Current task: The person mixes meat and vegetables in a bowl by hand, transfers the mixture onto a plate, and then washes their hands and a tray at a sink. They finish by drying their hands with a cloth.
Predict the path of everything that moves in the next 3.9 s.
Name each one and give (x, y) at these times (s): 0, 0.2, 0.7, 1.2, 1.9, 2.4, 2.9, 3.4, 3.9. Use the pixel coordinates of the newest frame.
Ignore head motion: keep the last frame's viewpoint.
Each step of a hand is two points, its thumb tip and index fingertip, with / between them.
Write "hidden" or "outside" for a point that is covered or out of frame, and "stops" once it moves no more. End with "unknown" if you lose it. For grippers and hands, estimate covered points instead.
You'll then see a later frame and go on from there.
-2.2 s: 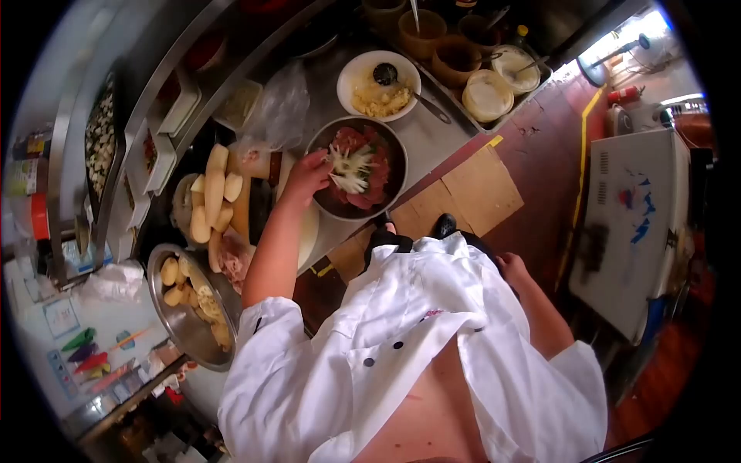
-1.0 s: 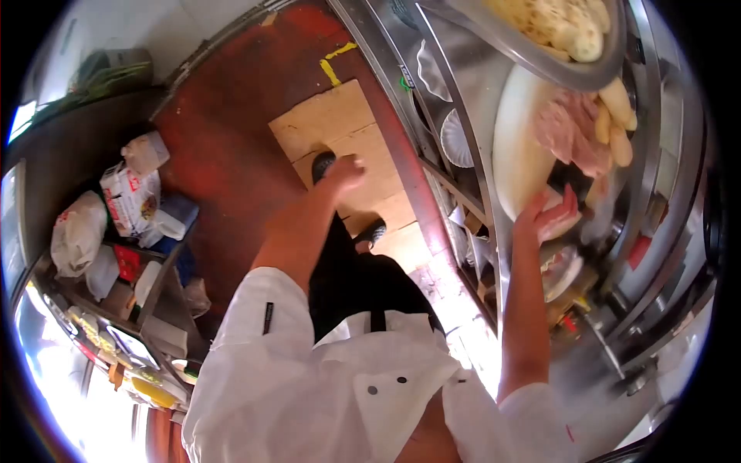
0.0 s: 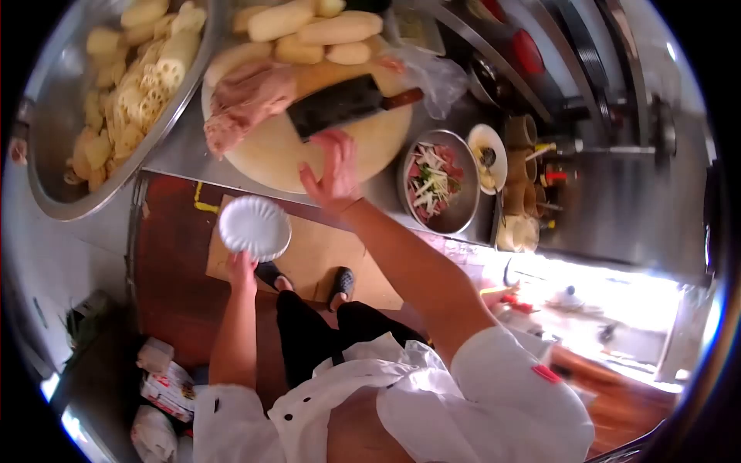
steel mixing bowl: (440, 182) (440, 182) (456, 211) (474, 381) (446, 409) (462, 459) outside outside outside
white fluted plate: (255, 228) (263, 320) (470, 341) (464, 231) (545, 304) hidden hidden hidden hidden
sliced meat and vegetable mixture: (432, 181) (432, 181) (449, 211) (468, 375) (442, 407) (461, 457) outside stops
left hand: (245, 250)/(244, 246) (229, 334)/(227, 324) (351, 337)/(344, 323) (395, 214)/(388, 218) (441, 396)/(436, 396) (456, 441)/(453, 444) outside (441, 460)/(438, 460) (445, 462)/(443, 462)
right hand: (304, 171)/(317, 144) (374, 259)/(368, 241) (459, 250)/(448, 246) (445, 408)/(440, 404) (434, 433)/(417, 434) (448, 448)/(451, 448) outside outside/(434, 461) outside

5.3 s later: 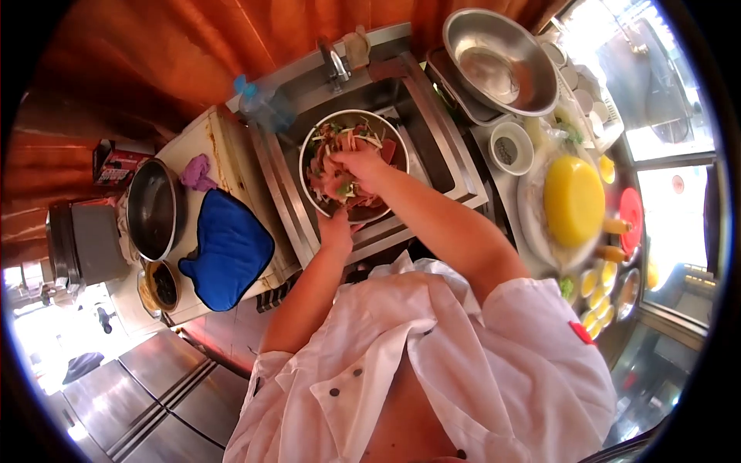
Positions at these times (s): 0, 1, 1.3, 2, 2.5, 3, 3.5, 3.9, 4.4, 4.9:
steel mixing bowl: (353, 166) (363, 170) (362, 168) (344, 173) (344, 178) (353, 179) (360, 188) (360, 184) (353, 166) (375, 186)
sliced meat and vegetable mixture: (350, 164) (352, 164) (357, 165) (345, 169) (350, 170) (353, 177) (357, 182) (356, 181) (350, 156) (372, 172)
left hand: (345, 209)/(331, 195) (348, 212)/(351, 201) (346, 211)/(348, 200) (339, 213)/(342, 203) (338, 215)/(343, 207) (339, 220)/(345, 209) (342, 228)/(349, 218) (345, 228)/(352, 215) (348, 214)/(349, 205) (370, 224)/(371, 213)
right hand: (332, 153)/(336, 150) (349, 196)/(335, 149) (349, 195)/(337, 174) (363, 209)/(344, 195) (365, 219)/(344, 184) (380, 200)/(351, 174) (370, 206)/(360, 191) (361, 192)/(346, 163) (358, 200)/(354, 194) (383, 208)/(377, 200)

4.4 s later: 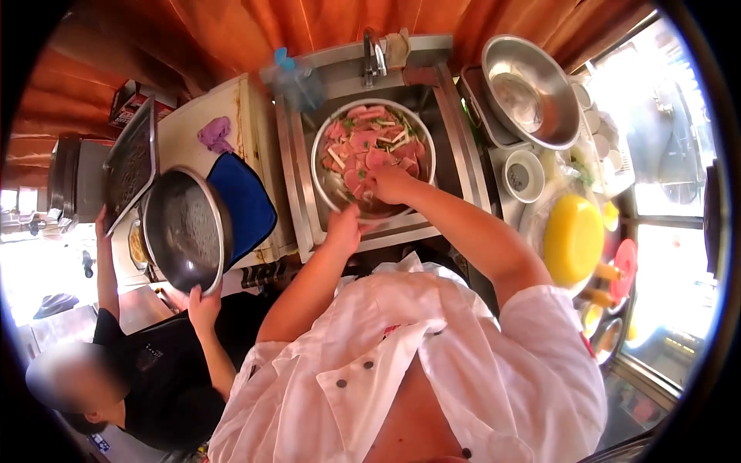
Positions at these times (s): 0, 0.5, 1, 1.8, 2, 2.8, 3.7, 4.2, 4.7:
steel mixing bowl: (373, 159) (389, 182) (391, 159) (399, 154) (395, 155) (383, 174) (372, 174) (376, 161) (368, 187)
sliced meat and vegetable mixture: (372, 148) (389, 169) (390, 146) (391, 152) (389, 152) (390, 195) (372, 154) (375, 153) (366, 170)
left hand: (358, 204)/(360, 196) (377, 218)/(379, 208) (386, 208)/(384, 195) (390, 195)/(368, 182) (381, 191)/(359, 180) (355, 219)/(362, 212) (358, 216)/(363, 208) (362, 206)/(367, 198) (351, 225)/(356, 218)
right hand: (371, 192)/(367, 186) (392, 206)/(387, 198) (398, 188)/(394, 183) (400, 135)/(387, 141) (375, 132)/(371, 138) (361, 177)/(360, 165) (376, 199)/(374, 196) (374, 195)/(368, 188) (376, 197)/(375, 190)

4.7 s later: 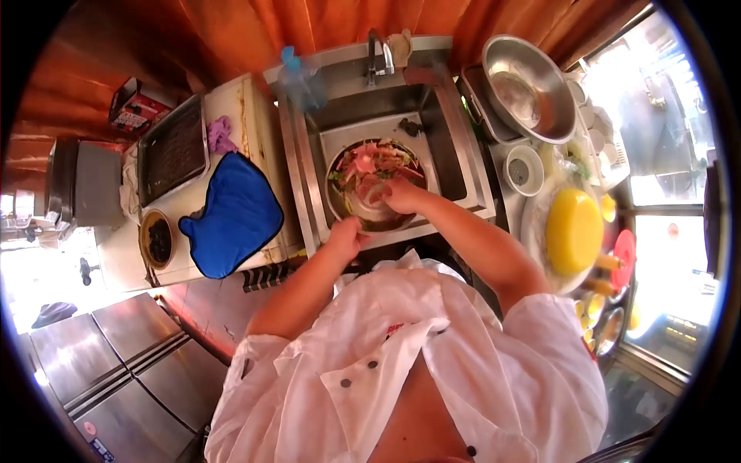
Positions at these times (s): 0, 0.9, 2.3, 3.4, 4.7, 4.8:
steel mixing bowl: (375, 184) (339, 207) outside outside outside outside
sliced meat and vegetable mixture: (373, 168) (351, 209) outside outside outside outside
left hand: (360, 222)/(364, 216) (355, 255)/(338, 238) outside outside outside outside
right hand: (383, 194)/(381, 187) (320, 193)/(311, 174) outside outside outside outside

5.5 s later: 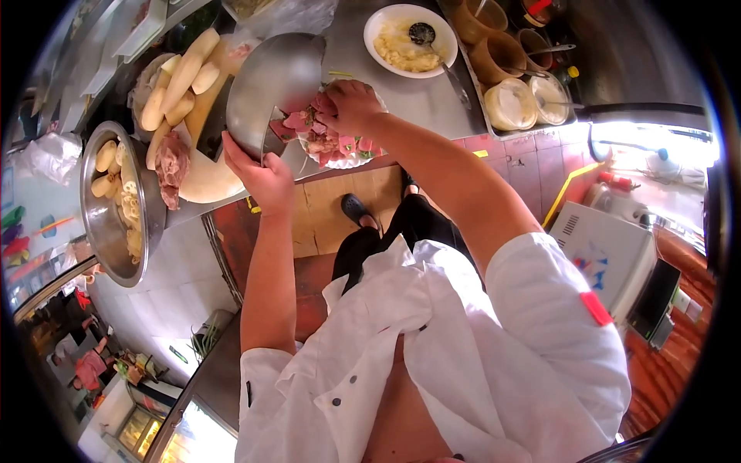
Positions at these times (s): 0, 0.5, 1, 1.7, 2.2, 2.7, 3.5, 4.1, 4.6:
steel mixing bowl: (276, 97) (268, 94) (275, 85) (233, 123) (228, 132) (225, 139) (215, 146) (209, 150) (275, 102)
sliced meat and vegetable mixture: (332, 131) (336, 130) (342, 126) (327, 130) (321, 130) (323, 128) (320, 129) (304, 138) (286, 208)
left hand: (264, 157)/(224, 133) (268, 159)/(226, 142) (269, 150)/(227, 131) (244, 185)/(218, 173) (242, 190)/(216, 176) (242, 195)/(219, 181) (234, 205)/(218, 185) (230, 210)/(214, 188) (280, 179)/(261, 147)
right hand: (322, 113)/(329, 92) (348, 109)/(342, 102) (345, 108)/(346, 90) (331, 102)/(332, 86) (310, 125)/(322, 90) (313, 114)/(319, 93) (305, 119)/(304, 103) (302, 117)/(298, 96) (233, 158)/(236, 143)

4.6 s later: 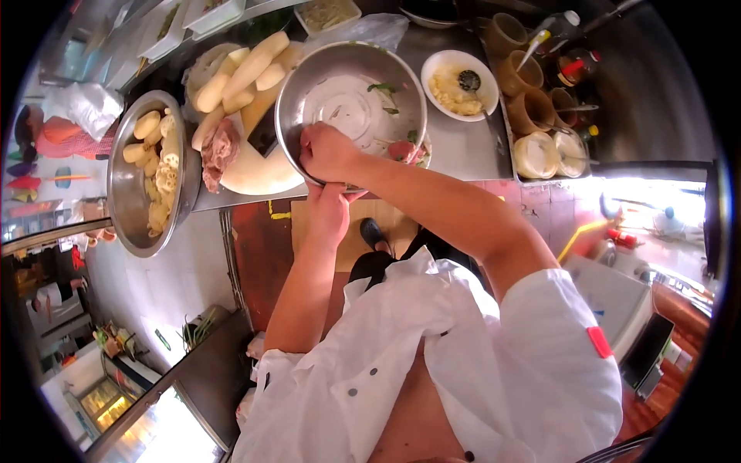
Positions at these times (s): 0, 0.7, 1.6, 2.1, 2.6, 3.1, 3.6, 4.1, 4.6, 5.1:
steel mixing bowl: (351, 116) (350, 111) (372, 121) (371, 114) (390, 105) (368, 104) (328, 128) (440, 50) outside hidden
sliced meat and vegetable mixture: (421, 154) (421, 154) (421, 154) (421, 154) (396, 157) (386, 157) (394, 161) stops
left hand: (343, 183)/(328, 151) (339, 175)/(312, 145) (344, 176)/(322, 143) (340, 168)/(315, 132) (352, 152)/(329, 118) (335, 157)/(304, 127) (324, 188)/(311, 161) (415, 96)/(420, 88) outside (366, 109)/(372, 102)
right hand: (300, 155)/(303, 143) (378, 173)/(370, 156) (381, 126)/(380, 117) (387, 100)/(385, 92) (376, 147)/(374, 128) (391, 150)/(386, 137) (359, 45)/(351, 35) (545, 91)/(528, 78) (600, 119)/(588, 110) (490, 119)/(480, 121)

